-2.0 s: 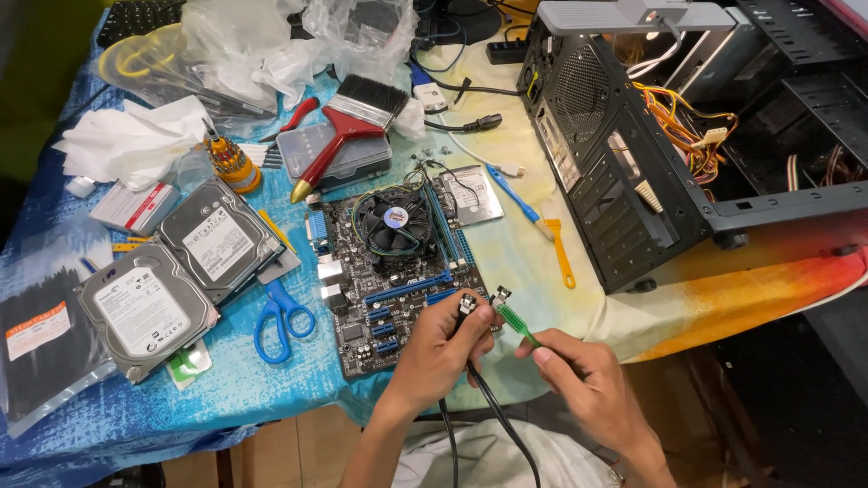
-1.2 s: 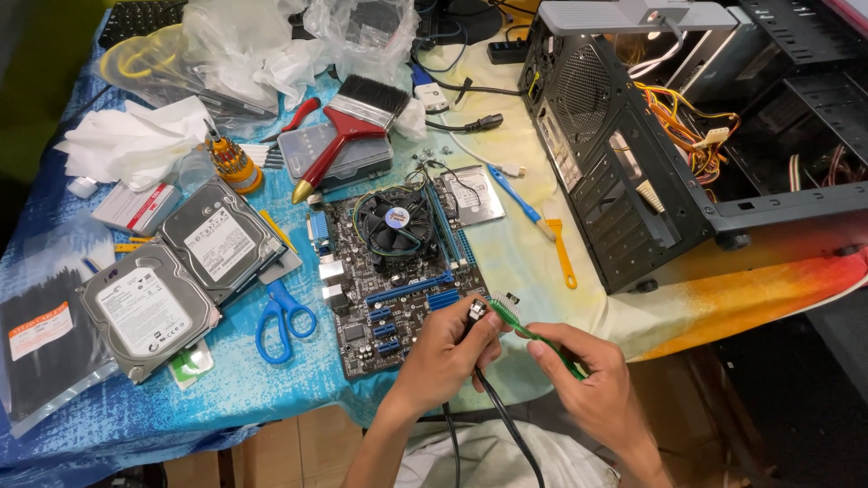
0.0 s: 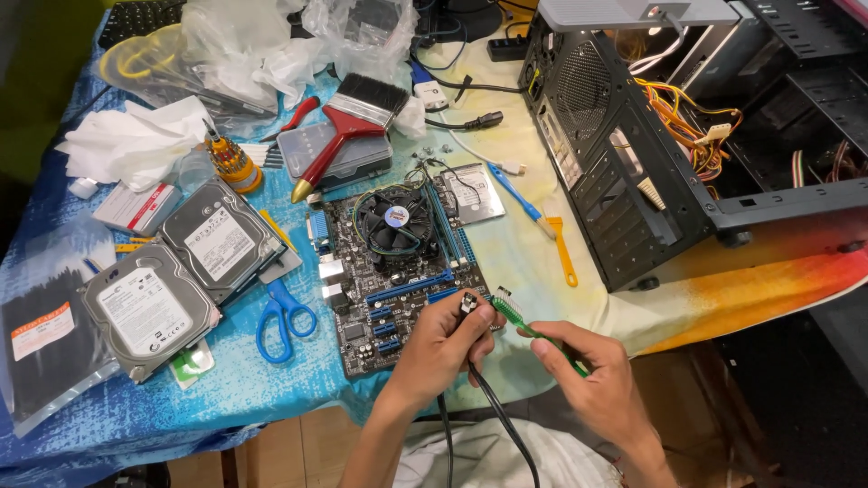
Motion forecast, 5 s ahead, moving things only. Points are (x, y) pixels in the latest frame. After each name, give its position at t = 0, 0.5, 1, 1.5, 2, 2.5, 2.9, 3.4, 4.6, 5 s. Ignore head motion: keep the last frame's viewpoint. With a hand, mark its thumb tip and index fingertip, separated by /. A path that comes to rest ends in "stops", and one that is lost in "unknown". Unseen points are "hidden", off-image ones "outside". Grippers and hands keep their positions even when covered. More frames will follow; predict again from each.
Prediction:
green toothbrush: (536, 336) (543, 331) (542, 332) (542, 334) (537, 342) (538, 343) (562, 325) (556, 323) (547, 331) (530, 343)
black SATA cable: (490, 396) (481, 390) (480, 394) (470, 394) (443, 390) (472, 394) (468, 395) (486, 396) (492, 389) (522, 379)
left hand: (488, 305)/(499, 329) (486, 302)/(496, 327) (491, 307)/(500, 333) (487, 307)/(499, 330) (483, 303)/(484, 336) (491, 308)/(499, 333) (494, 310)/(508, 334) (498, 314)/(506, 339) (493, 307)/(495, 319) (483, 310)/(508, 289)
right hand: (536, 346)/(525, 336) (547, 339)/(525, 338) (546, 342)/(523, 345) (546, 343)/(523, 345) (538, 352)/(524, 349) (540, 353)/(520, 352) (564, 339)/(546, 342) (557, 333)/(540, 340) (549, 346)/(548, 329) (528, 355)/(526, 336)

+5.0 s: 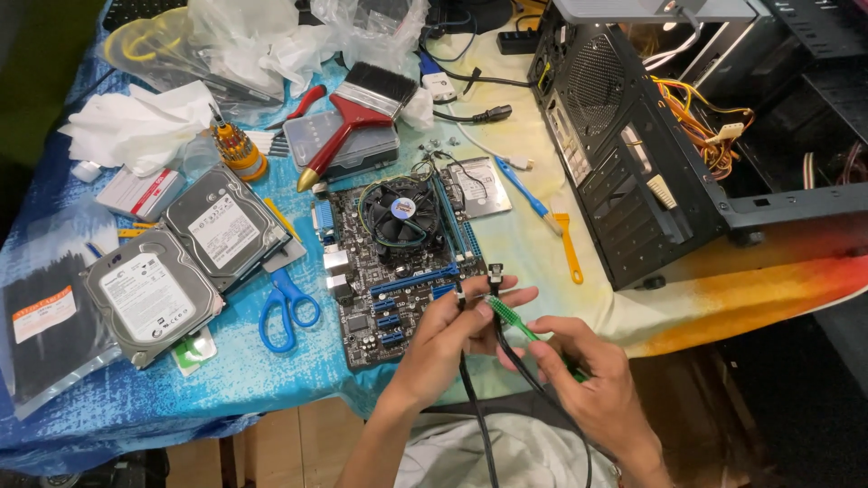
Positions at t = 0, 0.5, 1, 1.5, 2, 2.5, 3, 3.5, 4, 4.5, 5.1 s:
green toothbrush: (534, 339) (541, 336) (579, 318) (563, 334) (572, 319) (572, 334) (572, 316) (578, 326) (567, 330) (572, 332) (567, 355)
black SATA cable: (526, 375) (516, 383) (522, 385) (525, 377) (538, 339) (496, 366) (497, 360) (539, 339) (520, 362) (515, 364) (530, 384)
left hand: (489, 305)/(514, 285) (489, 296)/(528, 297) (515, 319)/(530, 307) (489, 294)/(515, 305) (489, 305)/(508, 274) (527, 324)/(520, 324) (531, 332)/(518, 342) (513, 314)/(517, 326) (524, 323)/(529, 322) (521, 330)/(524, 319) (539, 350)/(525, 348)
right hand: (532, 351)/(530, 333) (538, 345)/(538, 331) (576, 328)/(580, 313) (563, 345)/(561, 328) (571, 327)/(573, 316) (573, 343)/(574, 330) (571, 324)/(573, 314) (579, 336)/(575, 329) (562, 338)/(562, 328) (569, 340)/(570, 331) (565, 360)/(559, 350)

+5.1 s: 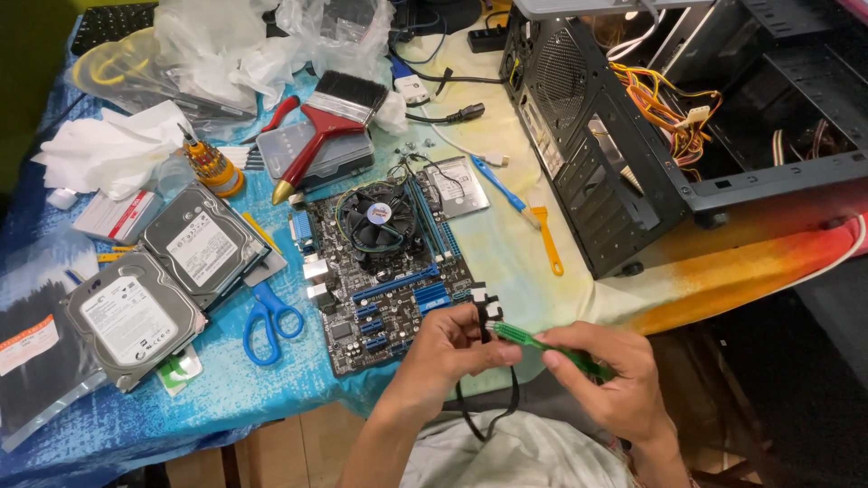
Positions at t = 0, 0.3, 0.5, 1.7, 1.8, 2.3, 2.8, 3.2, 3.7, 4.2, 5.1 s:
green toothbrush: (548, 348) (546, 336) (562, 318) (567, 323) (569, 322) (580, 319) (552, 334) (551, 336) (541, 347) (594, 313) (617, 306)
black SATA cable: (513, 380) (514, 381) (518, 378) (519, 353) (529, 362) (511, 366) (524, 367) (522, 363) (521, 351) (566, 347) (552, 320)
left hand: (519, 345)/(507, 345) (522, 348)/(474, 351) (526, 355)/(483, 353) (511, 326)/(534, 326) (508, 323)/(537, 300) (504, 314)/(513, 328) (523, 341)/(519, 330) (523, 343)/(518, 326) (507, 317)/(511, 320) (543, 364)/(548, 325) (518, 366)/(534, 381)
right hand: (546, 354)/(539, 344) (546, 341)/(542, 331) (562, 324)/(562, 315) (550, 331)/(545, 318) (555, 330)/(553, 325) (556, 328)/(555, 331) (531, 369)/(541, 376) (525, 367)/(538, 377) (536, 358)/(509, 364) (586, 315)/(565, 328) (618, 291)/(605, 295)

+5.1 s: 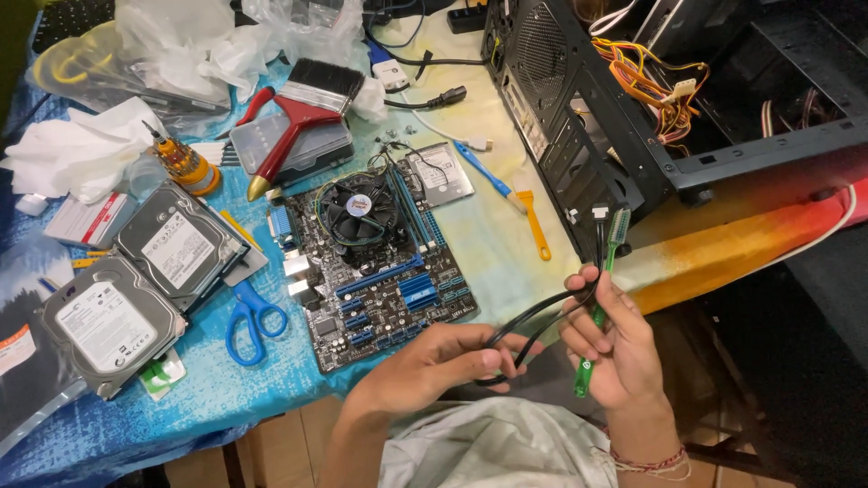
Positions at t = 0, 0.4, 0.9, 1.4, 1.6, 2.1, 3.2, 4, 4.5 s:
green toothbrush: (602, 291) (602, 291) (603, 294) (619, 290) (620, 292) (611, 289) (577, 303) (562, 326) (545, 341)
black SATA cable: (536, 309) (522, 288) (460, 308) (442, 279) (443, 276) (452, 324) (494, 441) (512, 414) (512, 372)
left hand: (500, 357)/(518, 372) (471, 322)/(499, 323) (402, 291)/(412, 264) (350, 261)/(366, 242) (350, 262)/(361, 242) (300, 264)/(315, 260) (474, 308)/(505, 314) (486, 300)/(501, 312) (487, 301)/(491, 312)
right hand: (603, 276)/(590, 280) (589, 281)/(566, 289) (582, 287)/(562, 284) (595, 281)/(577, 279) (591, 282)/(575, 277) (590, 283)/(571, 280) (555, 311)/(531, 304) (529, 343)/(526, 341) (504, 362)/(507, 358)

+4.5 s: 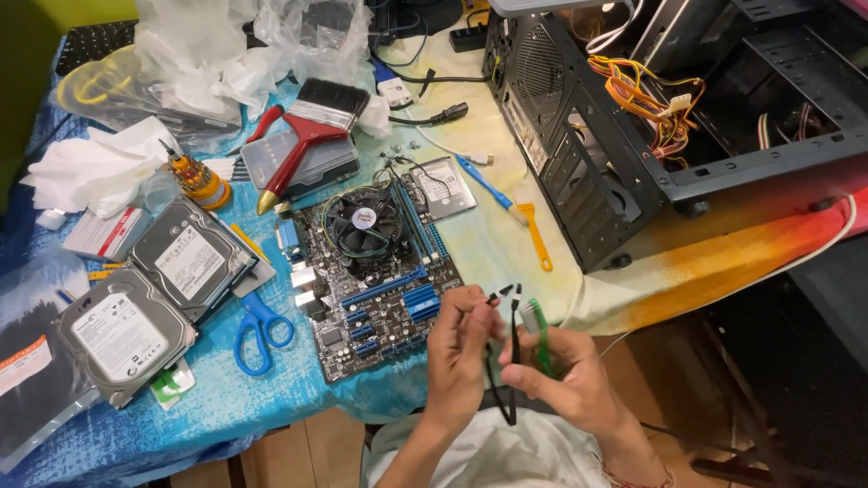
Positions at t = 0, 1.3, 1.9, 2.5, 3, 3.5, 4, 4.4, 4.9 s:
green toothbrush: (544, 348) (537, 342) (541, 337) (536, 341) (537, 352) (530, 353) (529, 357) (544, 334) (528, 334)
black SATA cable: (511, 380) (515, 345) (525, 367) (517, 360) (515, 370) (508, 378) (514, 386) (509, 343) (500, 336)
left hand: (485, 309)/(490, 320) (503, 317)/(484, 348) (501, 335)/(514, 339) (490, 315)/(484, 342) (490, 334)/(504, 345) (491, 336)/(484, 362) (510, 372)/(497, 363) (498, 331)/(492, 314) (471, 309)/(476, 304)
right hand: (504, 370)/(507, 366) (509, 356)/(531, 366) (523, 355)/(522, 361) (510, 384)/(507, 347) (518, 376)/(516, 369) (503, 380)/(516, 379) (514, 373)/(514, 390) (514, 344)/(513, 353) (508, 357)/(507, 338)

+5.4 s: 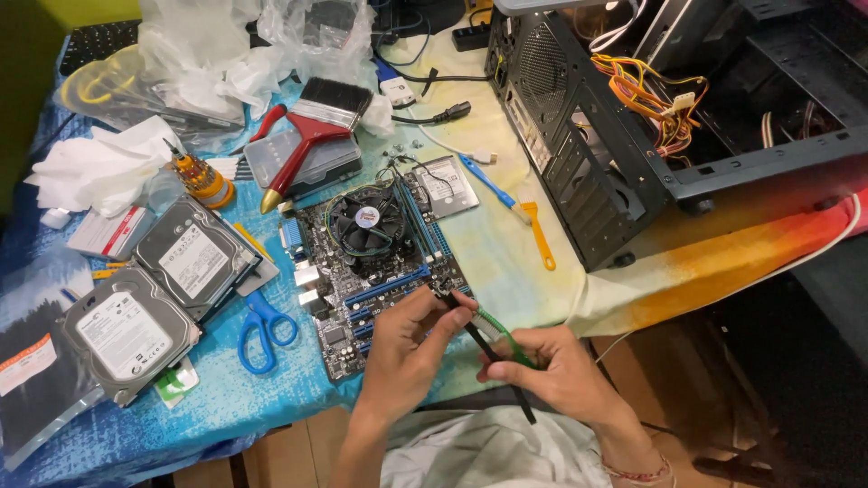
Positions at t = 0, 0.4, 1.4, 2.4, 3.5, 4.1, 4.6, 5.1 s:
green toothbrush: (509, 340) (522, 340) (539, 349) (529, 324) (554, 320) (532, 344) (515, 321) (384, 287)
black SATA cable: (488, 351) (483, 333) (457, 332) (478, 314) (500, 374) (510, 378) (471, 336) (330, 307)
left hand: (465, 311)/(470, 320) (448, 300)/(458, 315) (437, 291)/(459, 294) (485, 309)/(498, 334) (504, 333)/(479, 337) (508, 338)/(481, 351) (449, 294)/(457, 309) (308, 279)/(315, 225)
right hand: (484, 369)/(480, 374) (492, 361)/(483, 342) (500, 365)/(489, 334) (530, 331)/(522, 321) (550, 324)/(531, 330) (530, 344)/(522, 362) (508, 326)/(508, 353) (342, 320)/(388, 314)

